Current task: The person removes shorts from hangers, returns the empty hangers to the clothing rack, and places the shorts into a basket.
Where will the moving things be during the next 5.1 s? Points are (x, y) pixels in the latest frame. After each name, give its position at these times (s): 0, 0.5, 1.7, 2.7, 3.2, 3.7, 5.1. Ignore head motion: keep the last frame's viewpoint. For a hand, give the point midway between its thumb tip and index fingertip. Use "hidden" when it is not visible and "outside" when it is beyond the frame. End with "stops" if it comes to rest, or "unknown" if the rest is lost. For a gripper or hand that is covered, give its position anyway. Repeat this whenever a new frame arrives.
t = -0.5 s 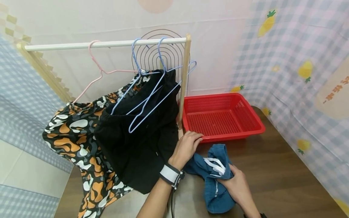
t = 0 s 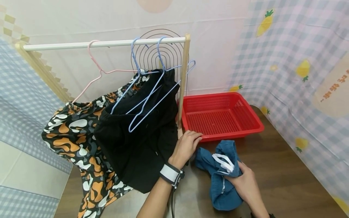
teal shorts with white drawstring: (222, 173) (229, 167) (230, 137) (224, 116) (216, 108) (213, 110) (209, 119)
right hand: (226, 167) (234, 161) (234, 132) (226, 111) (218, 103) (215, 106) (211, 120)

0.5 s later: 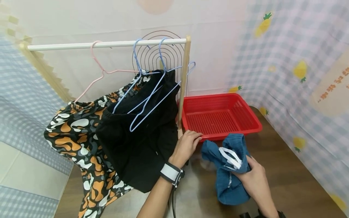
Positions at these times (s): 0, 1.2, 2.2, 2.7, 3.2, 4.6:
teal shorts with white drawstring: (229, 167) (229, 137) (224, 116) (216, 108) (212, 111) (209, 120)
right hand: (234, 161) (234, 132) (226, 111) (217, 103) (215, 106) (211, 120)

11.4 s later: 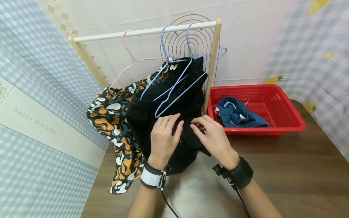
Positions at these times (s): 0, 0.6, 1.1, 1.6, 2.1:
left hand: (182, 118) (168, 114) (153, 107) (136, 99) (140, 98)
right hand: (193, 125) (187, 118) (187, 117) (190, 118) (195, 118)

